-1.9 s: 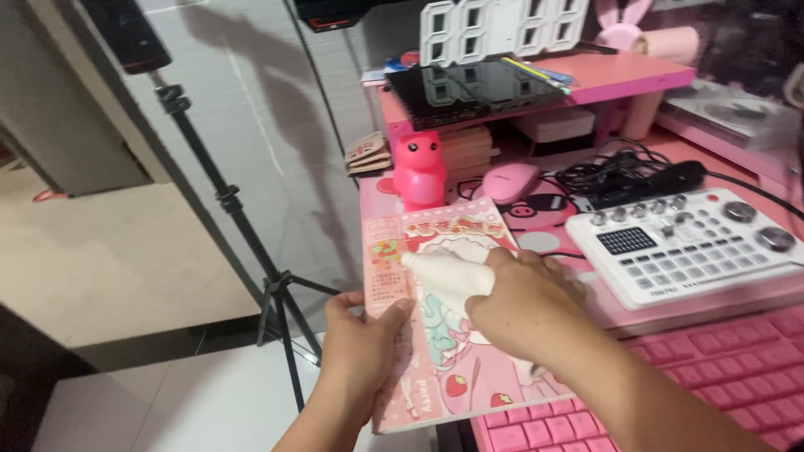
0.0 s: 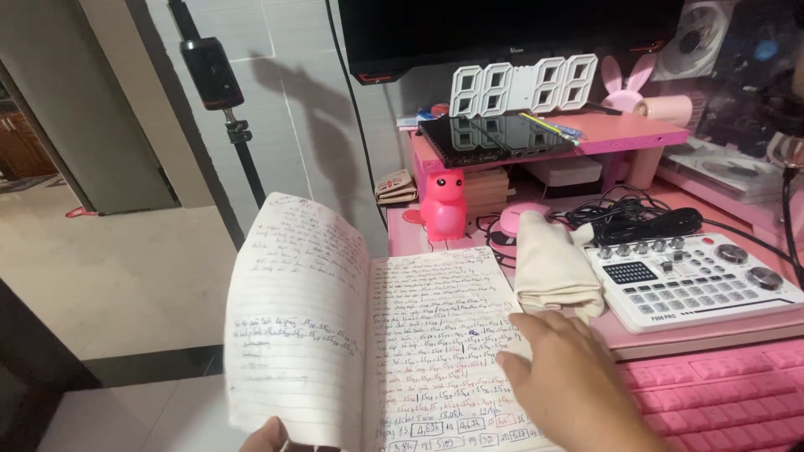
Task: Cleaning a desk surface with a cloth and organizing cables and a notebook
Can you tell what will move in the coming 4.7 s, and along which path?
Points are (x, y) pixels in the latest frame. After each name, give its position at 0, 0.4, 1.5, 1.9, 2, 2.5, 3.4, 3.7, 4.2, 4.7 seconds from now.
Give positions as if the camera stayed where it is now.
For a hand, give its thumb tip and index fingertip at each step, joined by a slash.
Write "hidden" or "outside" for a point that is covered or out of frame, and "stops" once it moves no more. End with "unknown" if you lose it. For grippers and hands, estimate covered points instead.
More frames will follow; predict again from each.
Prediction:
pink-covered lined notebook: (374, 358) (373, 365) (400, 341) (415, 354) (420, 353) (392, 347) (404, 339) (404, 339) (402, 345) (399, 349)
right hand: (502, 356)/(515, 317) (497, 353)/(508, 305) (410, 376)/(468, 285) (337, 401)/(334, 325) (311, 397)/(327, 358) (417, 340)/(358, 315) (451, 390)/(455, 335) (413, 406)/(400, 357) (506, 401)/(532, 345) (496, 383)/(490, 329)

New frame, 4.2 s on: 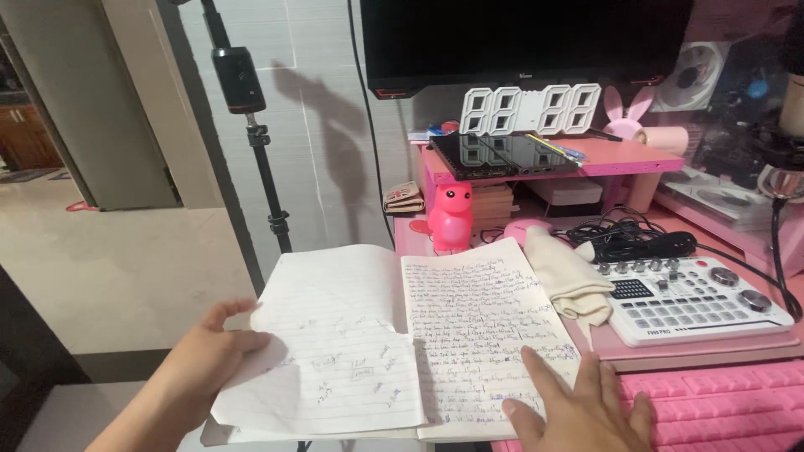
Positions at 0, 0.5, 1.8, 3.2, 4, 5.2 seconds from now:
left hand: (264, 339)/(255, 306) (259, 341)/(251, 294) (267, 309)/(276, 298) (346, 264)/(350, 270) (353, 259)/(354, 262) (268, 342)/(278, 351)
right hand: (506, 399)/(531, 349) (498, 380)/(493, 331) (505, 298)/(490, 292) (328, 275)/(347, 255) (355, 267)/(357, 261) (494, 295)/(488, 268)

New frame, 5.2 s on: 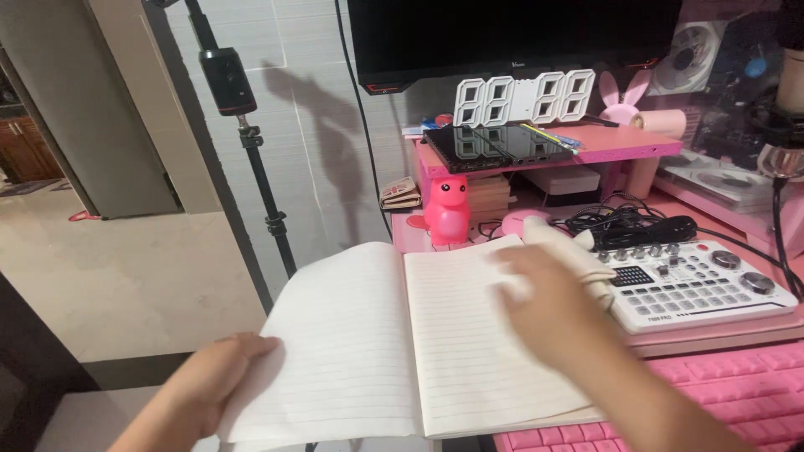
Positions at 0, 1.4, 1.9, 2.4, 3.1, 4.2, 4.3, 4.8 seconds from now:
pink-covered lined notebook: (412, 342) (497, 336) (456, 340) (423, 342) (442, 332) (421, 333) (420, 331) (416, 337)
white cloth: (572, 257) (560, 144) (461, 280) (458, 273) (470, 269) (408, 284) (429, 262) (454, 305)
left hand: (271, 342)/(282, 350) (460, 320)/(441, 303) unknown
right hand: (499, 286)/(493, 259) (584, 170)/(578, 128) (448, 334)/(447, 270) (469, 294)/(466, 258) (489, 297)/(476, 265) (456, 305)/(390, 285) (478, 293)/(419, 259) (475, 337)/(450, 306)

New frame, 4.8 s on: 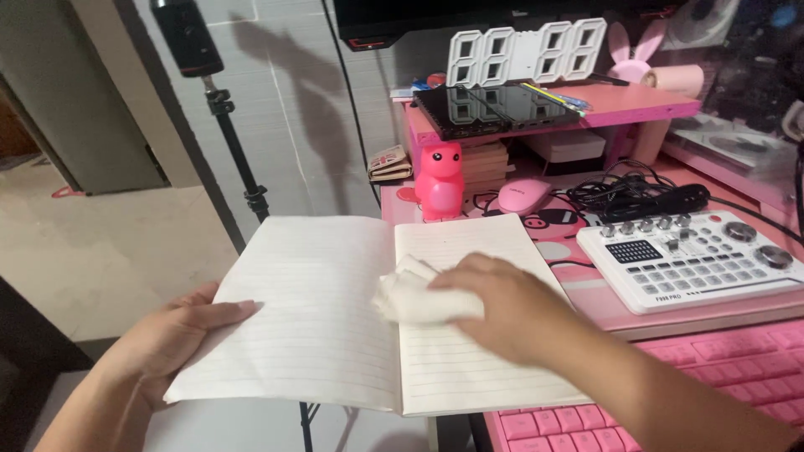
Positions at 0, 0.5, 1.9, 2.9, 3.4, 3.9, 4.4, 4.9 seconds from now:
pink-covered lined notebook: (396, 320) (398, 314) (429, 318) (453, 317) (450, 315) (452, 316) (448, 323) (449, 321)
white cloth: (425, 296) (441, 394) (454, 271) (487, 257) (501, 269) (490, 239) (501, 255) (496, 261)
left hand: (254, 304)/(263, 300) (250, 305)/(255, 275) (293, 333)/(302, 307) (495, 292)/(463, 260) (499, 288)/(465, 262) (496, 287)/(462, 259) (489, 288)/(456, 253) (454, 284)/(445, 262)
right hand: (458, 321)/(433, 287) (517, 384)/(446, 367) (470, 297)/(469, 253) (503, 267)/(491, 255) (519, 289)/(501, 263) (513, 257)/(500, 236) (536, 286)/(509, 265) (528, 283)/(499, 268)

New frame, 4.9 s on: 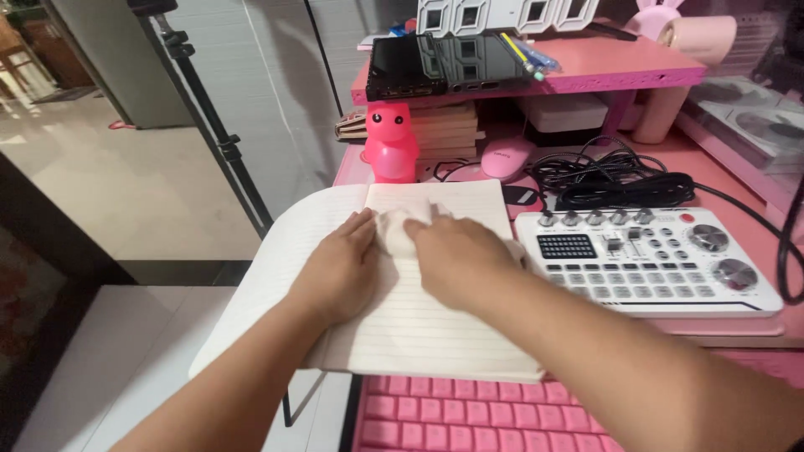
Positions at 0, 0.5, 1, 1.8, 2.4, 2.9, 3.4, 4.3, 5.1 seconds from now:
pink-covered lined notebook: (364, 282) (381, 278) (349, 274) stops
white cloth: (407, 226) (408, 227) outside outside outside outside (740, 230) hidden outside
light blue pen: (535, 55) (535, 55) (535, 55) (519, 84) (503, 111) (403, 247) (388, 256) stops
left hand: (373, 246)/(375, 222) (359, 251)/(360, 241) (569, 86)/(588, 114) (541, 46)/(526, 43) (483, 144)/(464, 155) (382, 290)/(385, 283) (278, 408)/(264, 395) (335, 389)/(332, 364) (337, 414)/(357, 375)
right hand: (432, 253)/(415, 234) (458, 246)/(419, 207) outside outside outside outside (796, 219)/(803, 260) unknown

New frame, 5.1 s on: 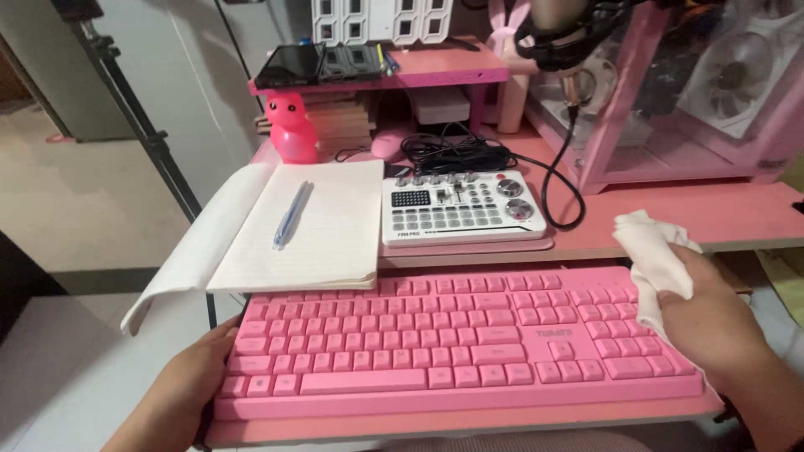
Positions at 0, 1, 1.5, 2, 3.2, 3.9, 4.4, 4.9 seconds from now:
white cloth: (656, 264) (633, 222) (650, 213) (622, 249) (675, 230) (639, 211) (634, 211) (651, 214)
pink computer mouse: (389, 143) (389, 143) (389, 143) (389, 143) (389, 143) (365, 166) (344, 185) (359, 215)
left hand: (240, 336)/(264, 315) (269, 323)/(258, 307) (273, 331)/(255, 309) (345, 231)/(335, 204) (410, 175)/(398, 181) (403, 176)/(393, 151) (371, 175)/(338, 160) (378, 211)/(340, 184)
right hand: (671, 297)/(669, 248) (626, 236)/(639, 218) (646, 226)/(652, 206) (619, 191)/(573, 224) (688, 188)/(686, 176) (646, 220)/(639, 200) (644, 216)/(642, 201) (661, 217)/(659, 204)

